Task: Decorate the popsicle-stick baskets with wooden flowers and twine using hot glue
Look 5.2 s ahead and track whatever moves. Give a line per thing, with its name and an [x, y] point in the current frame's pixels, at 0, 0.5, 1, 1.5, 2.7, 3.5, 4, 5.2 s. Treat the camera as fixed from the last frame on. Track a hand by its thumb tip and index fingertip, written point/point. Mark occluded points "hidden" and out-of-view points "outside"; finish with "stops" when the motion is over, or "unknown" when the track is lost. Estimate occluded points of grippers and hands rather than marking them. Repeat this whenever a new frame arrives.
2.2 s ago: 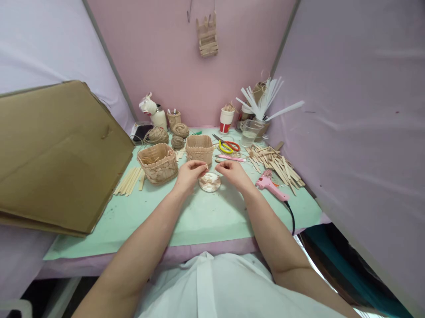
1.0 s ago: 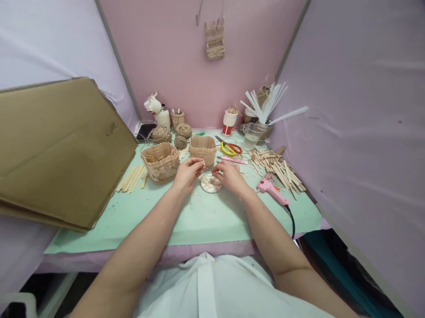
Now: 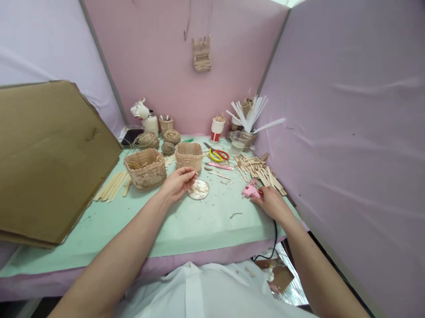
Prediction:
pink hot glue gun: [252, 191] [241, 184] [228, 186] [227, 187] [229, 188] [241, 195] [248, 198] [248, 198]
right hand: [252, 196]/[257, 194] [244, 190]/[233, 190] [232, 190]/[220, 197] [231, 190]/[220, 198] [232, 192]/[225, 199] [221, 182]/[221, 184] [214, 184]/[214, 184] [204, 185]/[201, 187]

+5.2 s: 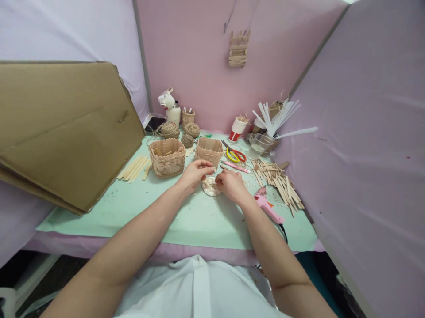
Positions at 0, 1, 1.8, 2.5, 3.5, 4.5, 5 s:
left hand: [218, 169]/[212, 166] [216, 171]/[212, 168] [218, 172]/[213, 169] [218, 172]/[213, 169] [222, 175]/[219, 176] stops
right hand: [219, 182]/[216, 184] [218, 171]/[219, 171] [217, 172]/[217, 172] [219, 171]/[217, 172] [221, 172]/[220, 174] stops

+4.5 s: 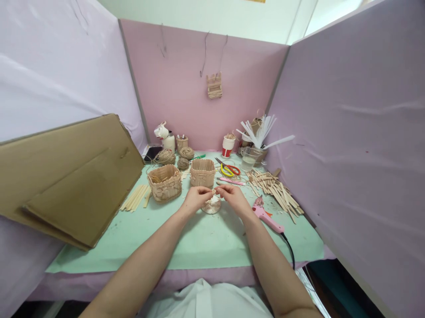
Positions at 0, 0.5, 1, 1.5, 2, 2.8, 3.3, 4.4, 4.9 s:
right hand: [216, 189]/[215, 191] [216, 189]/[215, 192] [217, 191]/[215, 191] [217, 189]/[218, 192] [217, 188]/[215, 191] [218, 187]/[215, 190] [216, 189]/[217, 192] [217, 189]/[214, 183] [224, 183]/[221, 184]

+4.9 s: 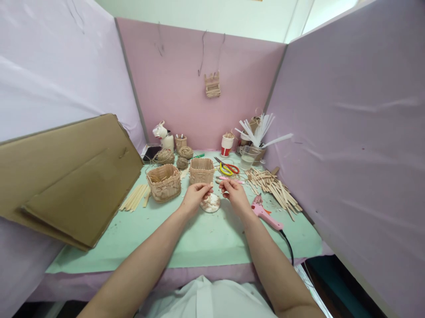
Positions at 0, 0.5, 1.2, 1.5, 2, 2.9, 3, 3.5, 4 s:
pink hot glue gun: [261, 211] [261, 211] [261, 211] [257, 211] [259, 212] [240, 196] [237, 197] [232, 201] [231, 200]
right hand: [223, 182]/[221, 183] [215, 188]/[214, 185] [219, 189]/[217, 183] [260, 214]/[260, 207] [262, 218]/[266, 211] [236, 202]/[235, 209] [232, 203]/[231, 207] [229, 206]/[228, 208] [229, 206]/[228, 208]

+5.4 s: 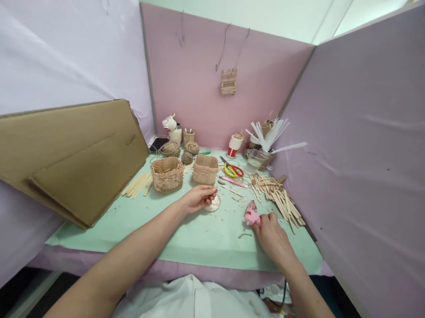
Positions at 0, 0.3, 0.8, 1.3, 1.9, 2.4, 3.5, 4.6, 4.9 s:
tiny wooden flower: [216, 190] [219, 192] [219, 192] [223, 177] [218, 167] [216, 166] [223, 162] [217, 168] [217, 168]
left hand: [218, 189]/[216, 192] [220, 195]/[219, 197] [220, 193]/[218, 198] [211, 173]/[215, 164] [211, 169]/[208, 168] [209, 168]/[207, 167] [211, 166]/[211, 165] [214, 171]/[212, 170] [214, 171]/[213, 171]
right hand: [255, 221]/[260, 222] [235, 199]/[234, 194] [220, 191]/[219, 189] [223, 177]/[222, 177] [219, 167]/[217, 167] [217, 166]/[214, 166] [224, 162]/[222, 160] [221, 168]/[219, 169] [222, 168]/[219, 168]

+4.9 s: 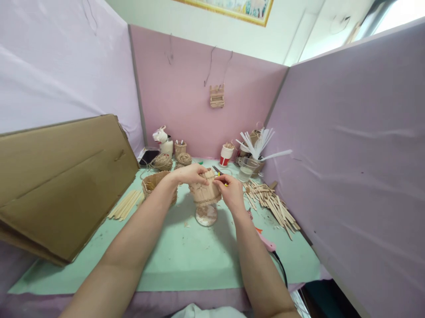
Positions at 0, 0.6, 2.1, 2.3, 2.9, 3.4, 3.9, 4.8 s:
small square popsicle-stick basket: [206, 188] [208, 186] [201, 180] stops
left hand: [209, 184]/[209, 183] [211, 183]/[209, 183] [209, 195]/[213, 194] [208, 202]/[211, 201] [204, 206]/[206, 207] [204, 210]/[206, 211] [210, 203]/[210, 204] [213, 198]/[211, 199]

